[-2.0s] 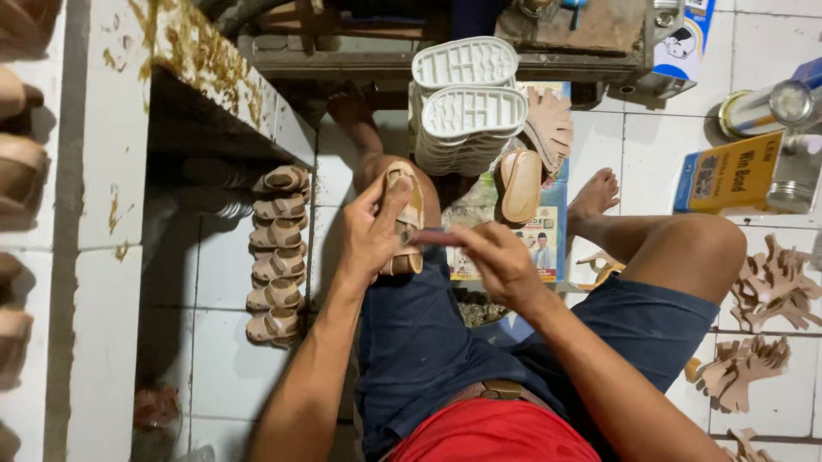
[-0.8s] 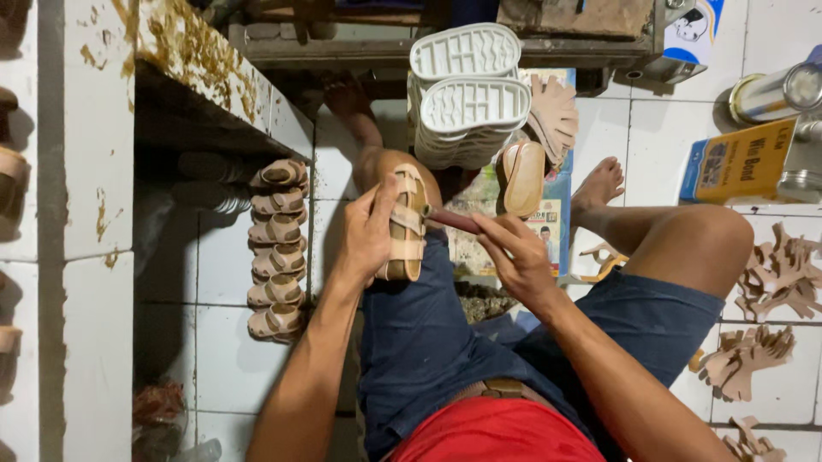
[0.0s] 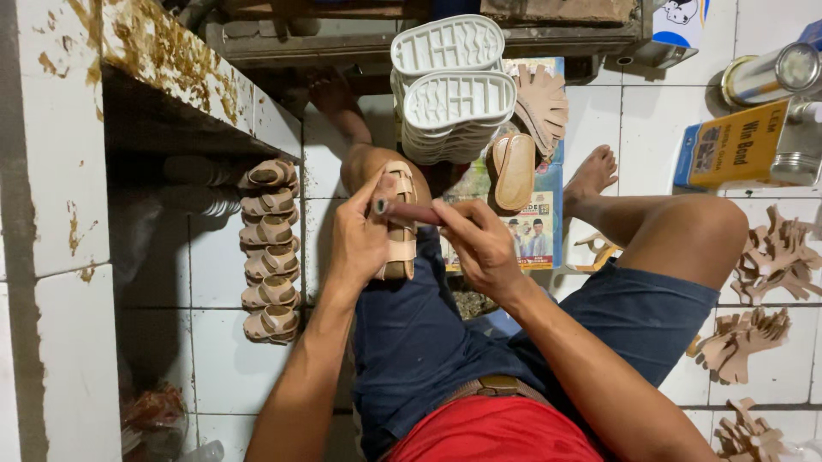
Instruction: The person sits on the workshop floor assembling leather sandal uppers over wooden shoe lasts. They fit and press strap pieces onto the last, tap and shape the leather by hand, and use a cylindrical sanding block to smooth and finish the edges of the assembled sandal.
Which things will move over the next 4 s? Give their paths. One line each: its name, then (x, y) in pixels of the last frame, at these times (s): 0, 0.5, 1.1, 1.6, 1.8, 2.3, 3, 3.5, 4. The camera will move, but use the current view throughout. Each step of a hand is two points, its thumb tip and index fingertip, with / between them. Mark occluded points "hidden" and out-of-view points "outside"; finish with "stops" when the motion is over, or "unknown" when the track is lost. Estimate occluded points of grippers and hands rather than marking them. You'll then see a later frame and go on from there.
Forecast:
tan strapped sandal on last: (398, 222) (402, 222) (397, 228) (413, 236) (412, 237) (407, 241) (418, 236) (422, 237) (423, 215)
maroon cylindrical sanding tool: (416, 213) (439, 216) (491, 191) (454, 211) (462, 211) (440, 218) (480, 213) (433, 217) (426, 227)
left hand: (393, 186)/(389, 162) (394, 177)/(402, 172) (414, 227)/(389, 168) (412, 211)/(399, 172) (411, 211)/(398, 172) (435, 247)/(433, 202) (437, 241)/(432, 206) (444, 241)/(442, 201) (451, 259)/(449, 178)
right hand: (443, 229)/(437, 200) (464, 228)/(457, 204) (504, 217)/(499, 193) (470, 229)/(454, 210) (479, 232)/(467, 214) (461, 234)/(454, 202) (487, 228)/(482, 200) (467, 239)/(462, 212) (468, 233)/(462, 204)

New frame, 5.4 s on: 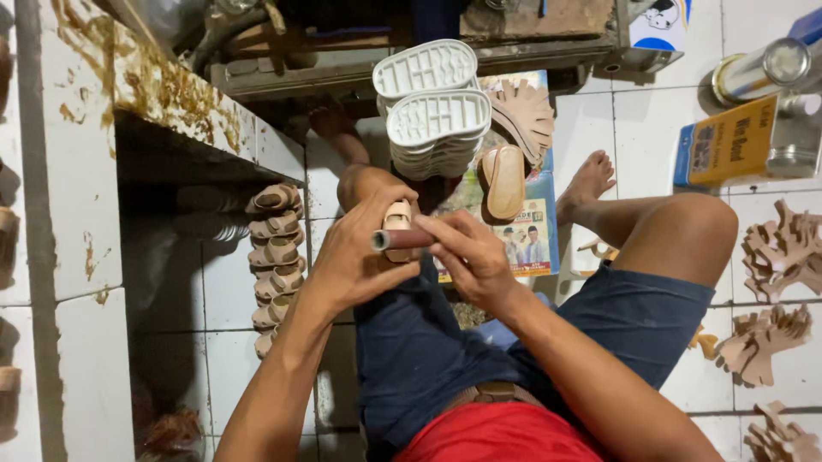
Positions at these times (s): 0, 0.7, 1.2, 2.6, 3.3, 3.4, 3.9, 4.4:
tan strapped sandal on last: (398, 231) (409, 246) (401, 234) (400, 267) (411, 264) (408, 265) (388, 255) (379, 235)
maroon cylindrical sanding tool: (411, 239) (422, 238) (448, 250) (461, 282) (466, 290) (476, 282) (503, 254) (418, 260)
left hand: (422, 266)/(415, 197) (421, 268)/(418, 207) (421, 262)/(413, 195) (383, 236)/(402, 235) (391, 228)/(415, 236) (385, 235)/(407, 233) (368, 223)/(382, 207) (365, 204)/(347, 185)
right hand: (447, 245)/(438, 220) (458, 254)/(449, 227) (456, 253)/(449, 227) (477, 291)/(470, 268) (479, 294)/(469, 269) (486, 290)/(479, 264) (512, 272)/(507, 246) (436, 264)/(423, 241)

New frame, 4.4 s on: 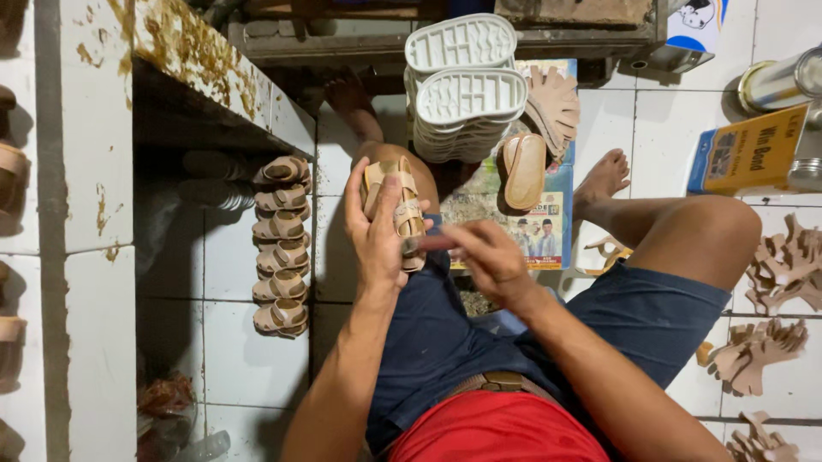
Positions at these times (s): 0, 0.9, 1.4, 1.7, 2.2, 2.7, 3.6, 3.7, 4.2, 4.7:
tan strapped sandal on last: (399, 213) (401, 217) (399, 222) (398, 224) (400, 228) (402, 229) (405, 228) (413, 228) (432, 234) (459, 234)
maroon cylindrical sanding tool: (438, 243) (466, 230) (453, 225) (432, 233) (417, 206) (423, 214) (459, 223) (504, 204) (523, 275) (527, 301)
left hand: (390, 180)/(369, 158) (395, 182)/(375, 155) (390, 185)/(376, 158) (398, 184)/(383, 156) (393, 188)/(381, 159) (396, 183)/(386, 155) (406, 190)/(393, 161) (418, 203)/(397, 166) (341, 210)/(424, 176) (352, 228)/(417, 183)
right hand: (455, 248)/(446, 223) (476, 239)/(467, 215) (466, 225)/(457, 198) (454, 236)/(445, 209) (444, 212)/(436, 182) (453, 214)/(446, 185) (480, 222)/(473, 201) (504, 220)/(492, 215) (482, 281)/(494, 246) (485, 277)/(502, 246)

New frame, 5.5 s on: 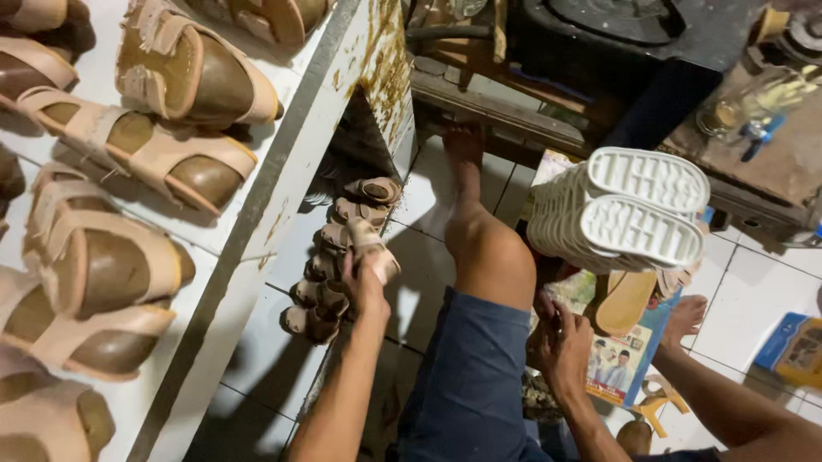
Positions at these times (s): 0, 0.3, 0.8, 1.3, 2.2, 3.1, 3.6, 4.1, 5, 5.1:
tan strapped sandal on last: (371, 250) (348, 215) (347, 204) (359, 208) stops
maroon cylindrical sanding tool: (545, 312) (543, 314) (535, 309) (542, 290) (542, 290) (660, 360) (731, 382) stops
wooden shoe last: hidden hidden hidden hidden hidden (621, 365) (657, 385) (679, 404) (730, 450) outside
wooden shoe last: hidden hidden hidden hidden hidden (531, 304) (554, 310) hidden hidden hidden
tan insole: (625, 302) (625, 302) (625, 302) (625, 302) (625, 302) (625, 302) (625, 302) (641, 302) (524, 311) (563, 303)
left hand: (377, 251)/(347, 248) (349, 179)/(322, 192) (361, 163)/(335, 180) (413, 282)/(422, 302) (574, 366)/(538, 310) (619, 390)/(587, 360) (663, 395)/(636, 355) (762, 354)/(778, 304) (611, 407)/(599, 344) (656, 421)/(647, 370)
right hand: (540, 314)/(554, 285) (527, 302)/(549, 271) (536, 297)/(553, 270) (543, 329)/(569, 302) (664, 415)/(674, 382) (696, 428)/(709, 417) (691, 408)/(704, 388) (634, 400)/(639, 403) outside outside

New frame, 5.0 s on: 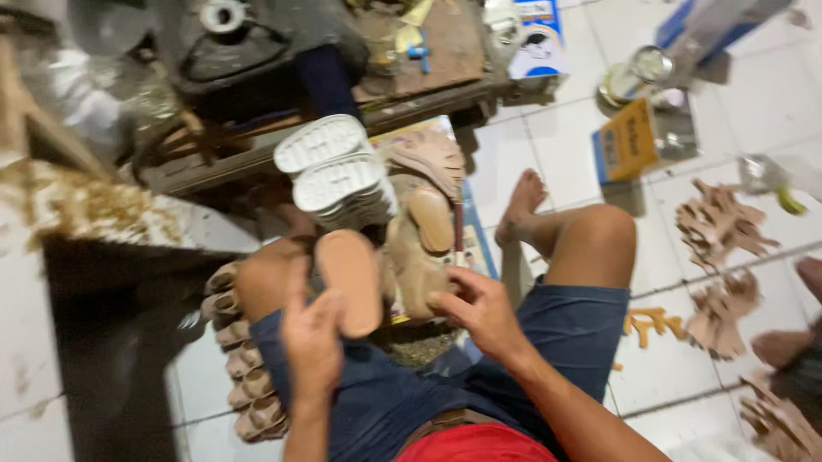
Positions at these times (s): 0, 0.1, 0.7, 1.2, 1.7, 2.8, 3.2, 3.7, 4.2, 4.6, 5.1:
wooden shoe last: (415, 269) (406, 269) (427, 267) (433, 269) (479, 340) (447, 282) (414, 258) (445, 225) (442, 125) (446, 117) (480, 202)
tan insole: (348, 282) (370, 255) (403, 220) (417, 217) (474, 273) (430, 233) (397, 227) hidden hidden hidden (450, 176)
fan-shaped leather upper: (430, 157) (430, 157) (430, 157) (430, 157) (430, 157) (430, 157) (430, 157) (422, 150) (428, 135) (535, 97) (526, 198)
left hand: (337, 303)/(306, 269) (369, 288)/(351, 261) (460, 324)/(384, 228) (469, 336)/(408, 229) (489, 396)/(461, 274) (483, 343)/(416, 246) (437, 294)/(385, 227) (454, 242)/(424, 202) (455, 117)/(419, 110) (453, 108)/(420, 95) (518, 257)/(450, 155)
right hand: (433, 299)/(431, 280) (431, 307)/(433, 273) (444, 314)/(466, 264) (464, 315)/(478, 269) (515, 286)/(453, 277) (471, 327)/(494, 289) (460, 303)/(464, 252) (416, 143)/(426, 119) (442, 85)/(439, 88) (543, 66)/(539, 57) (496, 252)/(524, 217)

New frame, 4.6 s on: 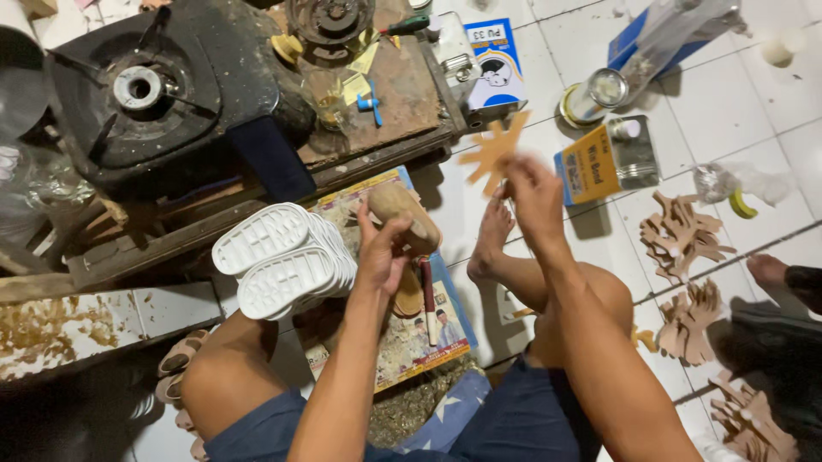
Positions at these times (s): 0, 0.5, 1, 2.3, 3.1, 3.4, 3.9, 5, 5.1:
wooden shoe last: (403, 216) (449, 376) (436, 431) outside outside outside outside outside outside
fan-shaped leather upper: (497, 151) (528, 374) outside outside outside outside outside outside outside
left hand: (410, 216)/(373, 186) outside/(409, 342) outside/(386, 386) outside outside outside outside outside outside
right hand: (503, 163)/(498, 149) (472, 400)/(500, 374) (480, 457)/(501, 431) outside outside outside outside outside outside

